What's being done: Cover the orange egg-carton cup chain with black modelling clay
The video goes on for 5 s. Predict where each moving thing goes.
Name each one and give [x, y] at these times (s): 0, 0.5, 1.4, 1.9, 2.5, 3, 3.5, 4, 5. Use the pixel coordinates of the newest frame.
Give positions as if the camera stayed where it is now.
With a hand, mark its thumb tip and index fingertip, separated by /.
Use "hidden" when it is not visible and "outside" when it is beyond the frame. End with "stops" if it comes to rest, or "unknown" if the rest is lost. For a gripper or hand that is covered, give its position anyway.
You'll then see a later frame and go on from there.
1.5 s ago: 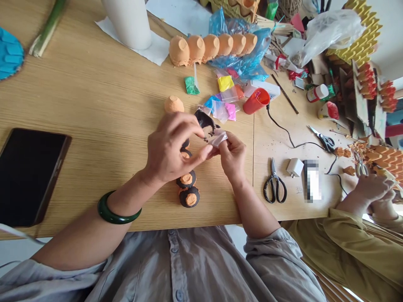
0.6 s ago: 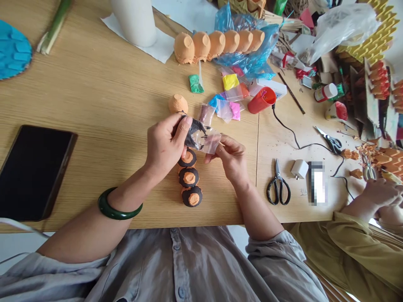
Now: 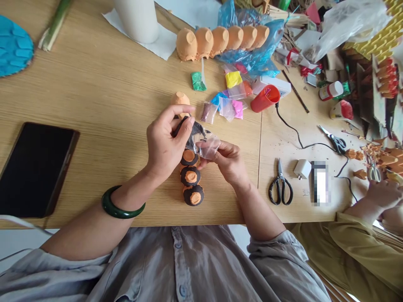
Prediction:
clear bag of black clay: [196, 137] [211, 125] [213, 129] [212, 125] [207, 128] [190, 112] [191, 114] stops
small piece of black clay: hidden hidden hidden hidden hidden [218, 127] [221, 134] [217, 130] [223, 136]
left hand: [199, 114]/[193, 112] [215, 134]/[201, 138] [215, 136]/[201, 145] [210, 127]/[198, 138] [209, 132]/[202, 139] [196, 106]/[187, 116] [195, 112]/[190, 119] stops
right hand: [202, 150]/[196, 147] [219, 137]/[210, 132] [212, 140]/[211, 145] [216, 137]/[216, 138] [211, 140]/[211, 143] [228, 126]/[216, 129] [220, 131]/[217, 134] [222, 124]/[216, 130] [222, 125]/[226, 132]

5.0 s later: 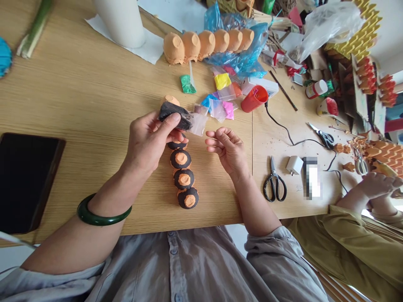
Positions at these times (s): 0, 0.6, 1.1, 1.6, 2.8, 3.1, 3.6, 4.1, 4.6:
clear bag of black clay: [181, 117] [181, 116] [181, 117] [181, 117] [181, 117] [180, 117] [184, 119] [201, 126] [197, 142]
small piece of black clay: [214, 137] [213, 127] [214, 135] [215, 132] [216, 131] [213, 135] hidden hidden hidden
left hand: [185, 114]/[179, 122] [186, 112]/[180, 121] [185, 116]/[180, 123] [187, 114]/[180, 120] [187, 114]/[180, 120] [187, 116]/[180, 122] [192, 115]/[181, 123] [207, 135]/[197, 134] [199, 136]/[198, 136]
right hand: [213, 125]/[217, 132] [221, 125]/[213, 127] [212, 130]/[215, 128] [214, 127]/[214, 129] [216, 127]/[217, 129] [214, 128]/[216, 125] [217, 128]/[217, 126] [216, 131]/[216, 145] [213, 131]/[212, 146]

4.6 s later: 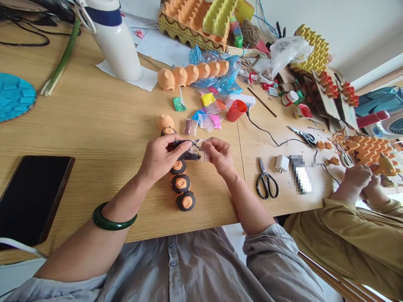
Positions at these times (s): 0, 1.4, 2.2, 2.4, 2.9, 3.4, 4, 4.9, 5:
clear bag of black clay: [190, 150] [191, 155] [195, 108] stops
orange egg-carton cup chain with black clay: [178, 164] [178, 164] [178, 164] [178, 164] [178, 164] [175, 153] [177, 144] [182, 145] [182, 145]
left hand: [190, 143]/[189, 144] [193, 145]/[189, 149] [165, 113]/[169, 126] [167, 114]/[169, 127] [177, 126]/[172, 131] [179, 148]/[165, 139] [179, 138]/[163, 130] [180, 143]/[169, 127] [181, 144]/[171, 127]
right hand: [200, 137]/[202, 152] [199, 141]/[206, 153] [220, 119]/[220, 121] [203, 134]/[206, 131] [193, 141]/[193, 143] [198, 138]/[195, 141] [197, 139]/[195, 142] [191, 142]/[192, 146] [190, 145]/[190, 147]

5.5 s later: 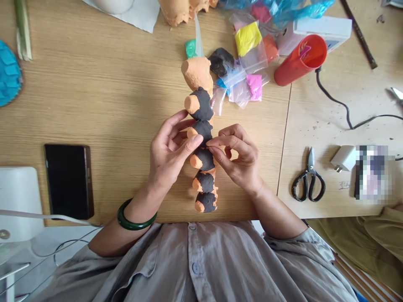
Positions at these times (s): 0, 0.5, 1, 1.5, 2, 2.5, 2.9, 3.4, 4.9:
orange egg-carton cup chain with black clay: [203, 145] [204, 149] [202, 147] [204, 153] [203, 155] [201, 156] [201, 157] [203, 158] [198, 152]
left hand: [202, 138]/[192, 113] [205, 139]/[197, 119] [204, 140]/[194, 116] [212, 148]/[203, 124] [209, 147]/[201, 128] [207, 147]/[200, 130] [207, 151]/[200, 131] [212, 150]/[205, 135] [205, 141]/[198, 127]
right hand: [208, 148]/[205, 147] [206, 153]/[210, 143] [209, 143]/[210, 143] [204, 157]/[210, 161] [207, 159]/[212, 167] [205, 161]/[209, 162] [206, 157]/[210, 164] [202, 163]/[214, 166] [208, 146]/[203, 154]

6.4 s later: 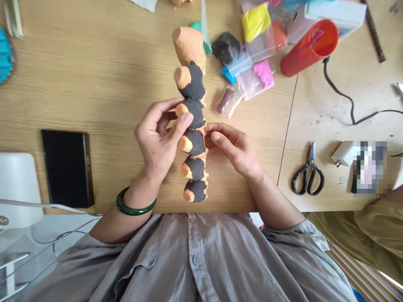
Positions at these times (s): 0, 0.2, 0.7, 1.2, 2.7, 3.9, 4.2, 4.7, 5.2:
clear bag of black clay: [228, 49] [228, 49] [228, 49] [228, 49] [228, 49] [228, 49] [228, 49] [228, 52] [212, 109]
orange egg-carton cup chain with black clay: [194, 128] [197, 131] [209, 142] [206, 148] [194, 151] stops
left hand: [196, 114]/[182, 102] [200, 119]/[190, 106] [216, 136]/[209, 116] [197, 115]/[197, 108] [187, 114]/[186, 100] [176, 111]/[178, 99] [177, 114]/[179, 96] [177, 114]/[183, 100] [205, 135]/[213, 102]
right hand: [209, 131]/[201, 131] [219, 123]/[210, 116] [225, 117]/[213, 118] [234, 113]/[213, 119] [227, 114]/[220, 117] [221, 119]/[216, 118] [232, 110]/[222, 107] [240, 68]/[232, 58] [239, 100]/[230, 119]

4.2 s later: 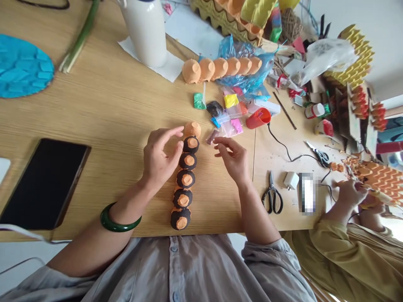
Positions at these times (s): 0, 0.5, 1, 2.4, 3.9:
clear bag of black clay: [215, 110] [215, 110] [211, 140] [220, 131] [218, 136]
left hand: [180, 140]/[185, 129] [180, 140]/[186, 132] [202, 156]/[212, 136] [225, 146]/[225, 147] [221, 147]/[218, 152]
right hand: [218, 143]/[212, 140] [222, 119]/[217, 112] [226, 137]/[218, 147] [223, 152]/[222, 135] [220, 151]/[216, 153]

